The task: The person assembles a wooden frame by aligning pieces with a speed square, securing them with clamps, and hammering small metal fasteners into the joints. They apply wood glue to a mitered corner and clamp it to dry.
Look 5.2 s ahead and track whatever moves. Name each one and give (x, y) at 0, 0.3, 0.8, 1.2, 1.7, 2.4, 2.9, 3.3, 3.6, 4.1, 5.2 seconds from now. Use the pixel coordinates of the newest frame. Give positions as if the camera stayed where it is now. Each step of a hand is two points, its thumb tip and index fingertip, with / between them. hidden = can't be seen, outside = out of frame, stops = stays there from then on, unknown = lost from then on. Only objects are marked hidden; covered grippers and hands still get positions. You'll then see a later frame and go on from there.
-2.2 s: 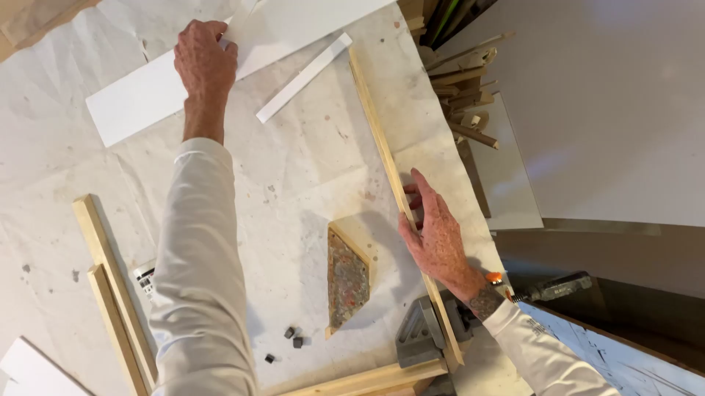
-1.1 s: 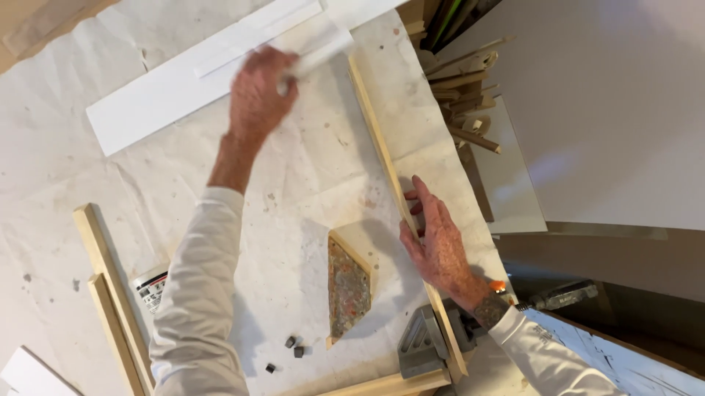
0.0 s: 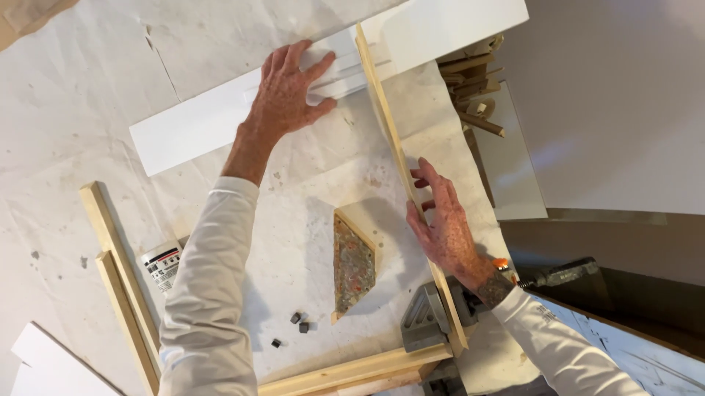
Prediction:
long white board: (336, 77) (336, 87) (185, 222) stops
thin white strip: (322, 59) (332, 73) hidden hidden hidden hidden hidden hidden hidden hidden hidden
long mitered wood strip: (409, 187) (407, 194) (414, 220) (426, 251) (429, 266) (426, 271) (424, 272) (352, 322) stops
paint-stained triangular square block: (352, 264) (352, 264) (354, 267) (422, 313) (429, 323) (427, 324) (428, 319) (421, 335) stops
wooden-handled hammer: hidden outside outside outside outside outside outside outside outside outside (324, 220)
narrow white board: (64, 363) (64, 363) (64, 363) (64, 363) (64, 363) (64, 363) (64, 363) (64, 363) (64, 363) (64, 363) outside
left hand: (332, 102)/(331, 55) (333, 116)/(328, 62) (356, 287)/(349, 268) (413, 338)/(414, 305) (420, 352)/(412, 303) (415, 351)/(405, 319) (417, 343)/(406, 313) outside outside outside outside
right hand: (410, 204)/(424, 161) (408, 205)/(421, 162) (415, 232)/(432, 187) (421, 240)/(430, 195) (422, 231)/(430, 194) stops

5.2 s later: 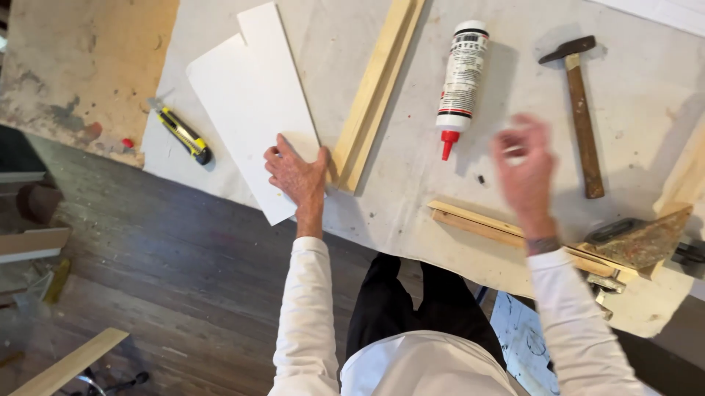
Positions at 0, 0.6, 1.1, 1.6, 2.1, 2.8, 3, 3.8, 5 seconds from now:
narrow white board: (281, 90) (338, 172) (363, 181) (264, 129) (264, 155) (374, 235) (398, 218) (436, 221) (452, 210)
wide white board: (237, 126) (237, 126) (237, 126) (240, 130) (230, 149) (348, 217) (371, 202) (411, 202) (422, 192)
glue bottle with red nozzle: (463, 79) (463, 79) (463, 79) (463, 79) (446, 73) (294, 90) stops
short mitered wood strip: (518, 231) (518, 231) (518, 231) (518, 231) (518, 231) (518, 231) (529, 241) (536, 243) (517, 239)
pinkish wooden batten: (515, 241) (515, 241) (515, 241) (515, 241) (515, 241) (515, 241) (525, 249) (534, 252) (512, 245)
left hand: (324, 152)/(278, 138) (370, 261)/(325, 236) (391, 263)/(350, 244) (289, 191)/(248, 199) (267, 218)/(258, 212) (342, 301)/(335, 289) (363, 284)/(355, 275) (398, 270)/(378, 250) (439, 262)/(418, 229)
right hand: (493, 141)/(508, 127) (403, 241)/(405, 217) (386, 259)/(401, 225) (461, 234)/(474, 210) (423, 107)/(471, 65) (459, 210)/(466, 161) (468, 243)/(470, 198) (479, 247)/(482, 217) (496, 180)/(501, 161)

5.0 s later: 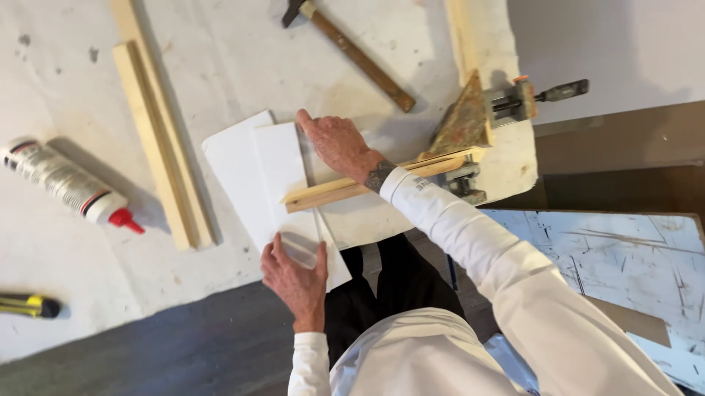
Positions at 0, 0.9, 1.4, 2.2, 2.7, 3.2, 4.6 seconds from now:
paint-stained triangular square block: (463, 123) (463, 123) (463, 123) (463, 123) (460, 106) stops
short mitered wood strip: (369, 179) (380, 170) (379, 168) (382, 162) (382, 166) (389, 160) (381, 166)
pinkish wooden batten: (369, 187) (383, 180) (387, 179) (424, 163) (423, 167) (426, 165) (422, 169)
gray corner clamp with screw handles: (483, 141) (483, 141) (483, 141) (483, 141) (470, 139) (463, 145) (463, 156)
left hand: (321, 246)/(275, 233) (399, 178)/(413, 168) (401, 176)/(417, 165) (455, 165)/(471, 154) (461, 156)/(478, 135) (463, 149)/(489, 134) (464, 154)/(482, 138)
right hand: (317, 143)/(304, 126) (508, 132)/(517, 120) (476, 55)/(477, 36) (522, 205)/(521, 197) (463, 252)/(474, 231) (459, 256)/(470, 240) (465, 247)/(455, 259)

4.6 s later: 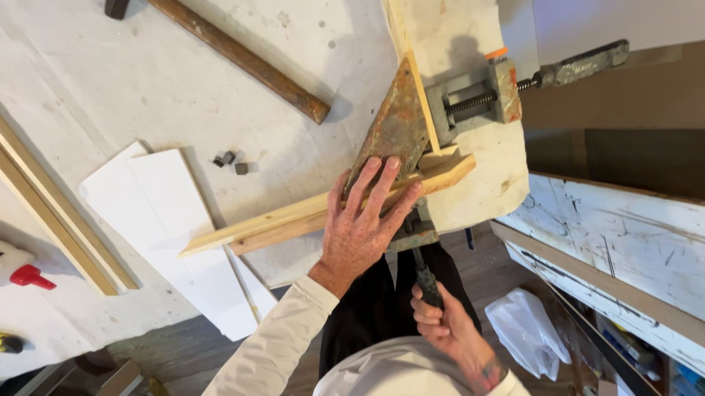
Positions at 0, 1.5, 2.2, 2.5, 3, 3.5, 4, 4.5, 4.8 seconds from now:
long mitered wood strip: (399, 33) (399, 33) (399, 33) (399, 33) outside outside outside stops
paint-stained triangular square block: (397, 126) (394, 124) (386, 127) (398, 117) (399, 95) (397, 114) (404, 111) (393, 119) (386, 123)
short mitered wood strip: (292, 213) (302, 200) (317, 199) (301, 215) (293, 214) (308, 209) (299, 205) (305, 190) (307, 188)
pinkish wooden batten: (352, 209) (361, 199) (377, 197) (363, 209) (349, 211) (361, 210) (353, 209) (358, 197) (361, 196)
left hand: (404, 195)/(418, 184) (414, 189)/(420, 169) (424, 191)/(421, 173) (426, 200)/(421, 179) (426, 209)/(442, 150) (433, 192)/(441, 143) (429, 189)/(447, 150) (428, 169)/(432, 142) (430, 169)/(433, 143)
right hand: (431, 280)/(418, 296) (401, 270)/(427, 294) (403, 282)/(433, 301) (407, 289)/(439, 292) outside outside (531, 72)/(527, 8) (560, 98)/(558, 56) (562, 39)/(546, 74)

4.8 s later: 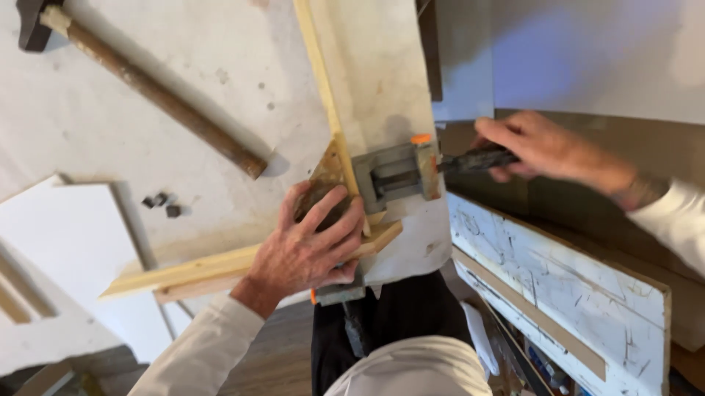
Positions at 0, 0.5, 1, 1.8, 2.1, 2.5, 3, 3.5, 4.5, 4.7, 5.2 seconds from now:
paint-stained triangular square block: (326, 181) (325, 179) (327, 182) (328, 188) (327, 187) (327, 185) (327, 181) (320, 187) (333, 213) stops
short mitered wood strip: (226, 263) (230, 261) (223, 266) (222, 277) (215, 280) (209, 280) (180, 289) (126, 295) (288, 277) (269, 262) (268, 257)
pinkish wooden batten: (281, 272) (285, 267) (279, 273) (276, 279) (271, 281) (264, 278) (344, 261) (342, 265) (343, 261) (301, 269) (281, 276)
gray corner clamp with screw handles: (372, 218) (373, 211) (375, 211) (377, 215) (379, 216) (385, 213) (364, 233) (375, 223) (366, 220) stops
left hand: (353, 246)/(357, 225) (354, 249)/(358, 224) (348, 249)/(352, 229) (349, 256)/(350, 236) (356, 256)/(356, 235) (356, 262)/(352, 241) (353, 269)/(347, 231) (352, 260)/(343, 231) (321, 278)/(326, 228) (247, 274)/(261, 253) (250, 266)/(267, 247)
right hand: (491, 130)/(480, 152) (507, 135)/(500, 138) (498, 131)/(515, 165) (495, 164)/(482, 145) (453, 174)/(470, 158) (455, 181)/(485, 179) (400, 331)/(385, 317) (341, 305)/(355, 327) (315, 274)/(379, 261) (315, 275)/(377, 260) (323, 278)/(344, 270)

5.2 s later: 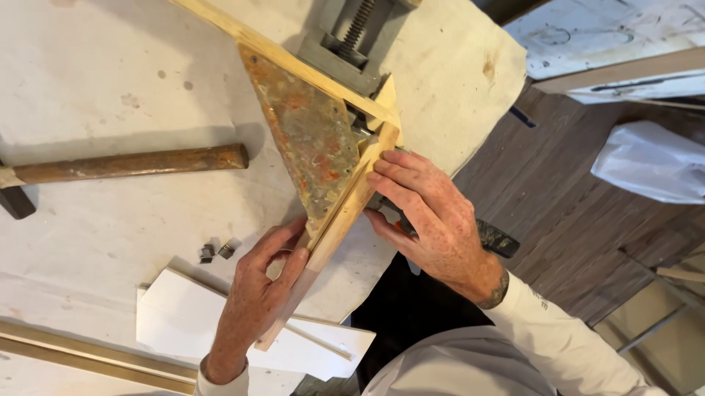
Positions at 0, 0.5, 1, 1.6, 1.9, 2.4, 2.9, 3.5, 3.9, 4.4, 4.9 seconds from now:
paint-stained triangular square block: (306, 132) (306, 132) (306, 132) (306, 132) (299, 99) (311, 103) (316, 114) (317, 108) (314, 107) (317, 108) (311, 112)
short mitered wood strip: (314, 229) (316, 231) (312, 234) (348, 187) (345, 216) (339, 278) (340, 278) (341, 276) (316, 275) (340, 268) (324, 277)
pinkish wooden batten: (331, 236) (334, 233) (331, 234) (355, 204) (369, 203) (370, 204) (375, 214) (373, 215) (348, 223) (374, 211) (363, 215)
left hand: (304, 249)/(309, 222) (309, 244)/(308, 212) (307, 246)/(307, 212) (330, 203)/(338, 180) (376, 178)/(388, 123) (374, 176)/(393, 115) (386, 166)/(396, 117) (385, 166)/(396, 114) (382, 164)/(395, 112) (383, 160)/(395, 114) (387, 160)/(392, 115)
right hand: (365, 205)/(373, 179) (369, 203)/(372, 176) (367, 203)/(367, 173) (369, 197)/(371, 167) (381, 195)/(378, 168) (396, 191)/(380, 170) (418, 239)/(427, 199) (336, 288)/(337, 237) (325, 258)/(327, 236) (352, 287)/(350, 242) (489, 246)/(484, 221)

